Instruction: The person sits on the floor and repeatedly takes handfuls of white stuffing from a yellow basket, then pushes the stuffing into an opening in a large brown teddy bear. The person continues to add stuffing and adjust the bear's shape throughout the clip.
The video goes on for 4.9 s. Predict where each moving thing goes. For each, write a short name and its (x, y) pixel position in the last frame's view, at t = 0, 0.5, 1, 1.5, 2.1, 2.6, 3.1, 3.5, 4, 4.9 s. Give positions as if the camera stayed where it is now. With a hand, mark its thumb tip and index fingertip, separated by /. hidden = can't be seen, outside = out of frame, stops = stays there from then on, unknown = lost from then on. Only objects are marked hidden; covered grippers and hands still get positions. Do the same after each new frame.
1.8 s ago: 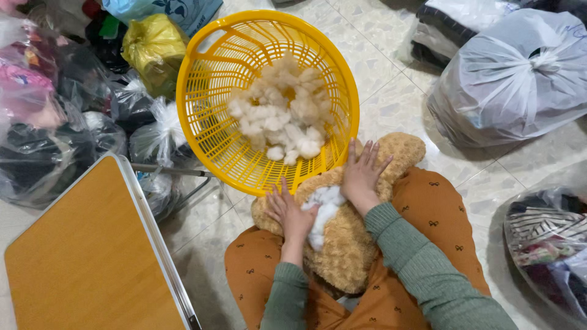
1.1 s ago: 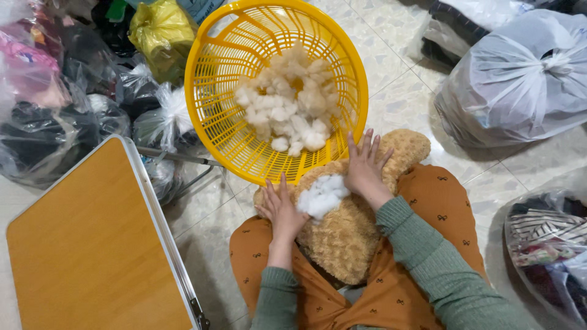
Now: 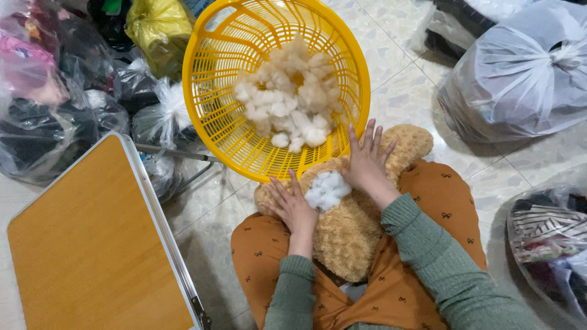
left hand: (312, 206)/(288, 169) (303, 203)/(259, 176) (306, 207)/(276, 178) (315, 193)/(290, 177) (307, 200)/(303, 185) (307, 202)/(299, 185) (305, 197)/(299, 187) (315, 196)/(297, 178) (323, 193)/(300, 174) (336, 188)/(302, 163)
right hand: (342, 172)/(353, 124) (337, 174)/(346, 130) (337, 193)/(339, 138) (318, 190)/(322, 162) (330, 174)/(321, 171) (318, 193)/(306, 175) (321, 177)/(315, 173) (332, 178)/(334, 143) (350, 185)/(363, 141) (357, 175)/(374, 148)

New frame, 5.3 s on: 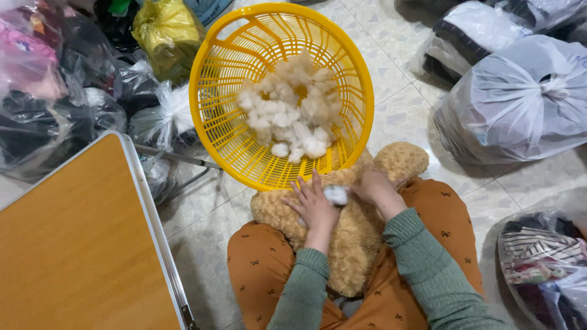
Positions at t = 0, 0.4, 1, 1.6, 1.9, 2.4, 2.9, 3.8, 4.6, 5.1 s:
left hand: (347, 205)/(310, 171) (338, 201)/(316, 173) (341, 190)/(324, 185) (325, 190)/(309, 170) (322, 222)/(295, 188) (326, 212)/(297, 180) (326, 208)/(298, 182) (321, 200)/(300, 184) (313, 162)/(306, 149) (314, 166)/(303, 144)
right hand: (347, 190)/(368, 165) (345, 189)/(366, 160) (369, 189)/(363, 163) (360, 184)/(358, 165) (344, 186)/(357, 164) (345, 187)/(358, 162) (342, 186)/(355, 161) (336, 178)/(337, 145) (331, 181)/(333, 150) (329, 176)/(334, 145)

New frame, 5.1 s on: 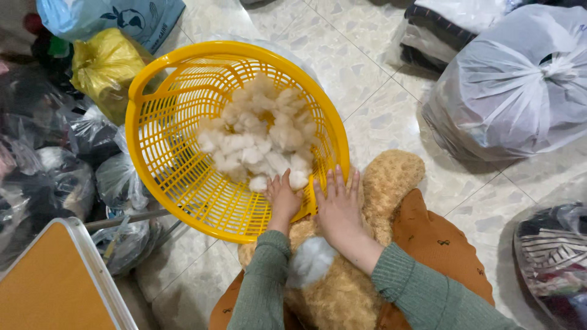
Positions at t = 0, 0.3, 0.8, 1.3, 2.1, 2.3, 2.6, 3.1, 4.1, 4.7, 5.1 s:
small white stuffing clump: (298, 180) (300, 182) (277, 197) (313, 257) (318, 264) hidden hidden hidden hidden hidden hidden
left hand: (302, 193)/(286, 169) (301, 193)/(294, 180) (274, 197)/(271, 191) (314, 262)/(310, 260) (339, 272)/(330, 247) (324, 263)/(298, 237) (328, 256)/(308, 216) (330, 256)/(311, 219) (328, 240)/(314, 216) (280, 217)/(263, 204) (289, 204)/(277, 193)

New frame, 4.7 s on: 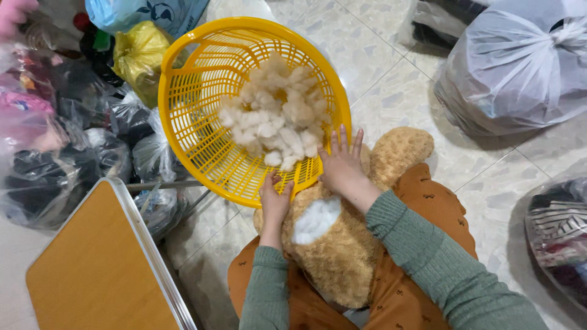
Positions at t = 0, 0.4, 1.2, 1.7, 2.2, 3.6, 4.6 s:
small white stuffing tuft: (287, 164) (287, 164) (294, 161) (291, 172) (327, 204) hidden hidden
left hand: (291, 183)/(275, 172) (301, 175)/(290, 166) (292, 166)/(292, 165) (287, 184)/(286, 180) (324, 212)/(318, 201) (343, 189)/(331, 171) (332, 194)/(329, 186)

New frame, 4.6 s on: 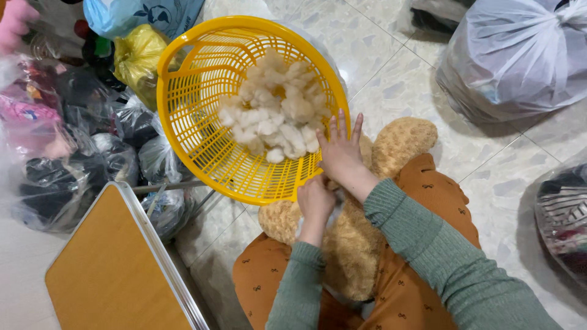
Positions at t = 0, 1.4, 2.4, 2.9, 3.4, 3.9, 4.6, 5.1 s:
brown teddy bear: (349, 223) (348, 224) (348, 224) (353, 218) (349, 208) (346, 193) (348, 204) (348, 222)
large handful of white stuffing: hidden hidden hidden (298, 99) (298, 99) (295, 96) (292, 118) (293, 199)
left hand: (333, 188)/(329, 180) (339, 186)/(334, 174) (319, 201)/(311, 189) (306, 166)/(296, 154) (311, 121)/(289, 99) (315, 117)/(299, 77) (290, 124)/(293, 110) (292, 207)/(289, 189)

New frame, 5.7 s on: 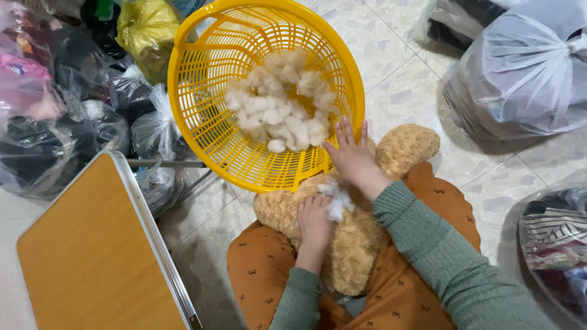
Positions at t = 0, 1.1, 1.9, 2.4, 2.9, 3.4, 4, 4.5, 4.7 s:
large handful of white stuffing: (335, 200) (333, 196) (329, 197) (330, 196) (333, 195) (328, 193) (328, 193) (322, 203) (329, 202)
left hand: (332, 215)/(331, 198) (331, 188)/(311, 159) (316, 192)/(313, 176) (329, 199)/(302, 172) (330, 184)/(309, 160) (343, 201)/(299, 168) (341, 203)/(303, 165) (328, 191)/(290, 153) (341, 190)/(306, 154)
right hand: (344, 173)/(325, 141) (339, 195)/(326, 142) (334, 169)/(324, 144) (336, 169)/(324, 144) (336, 174)/(323, 145) (334, 164)/(323, 143) (333, 159)/(323, 134) (343, 160)/(331, 131) (340, 153)/(330, 125)

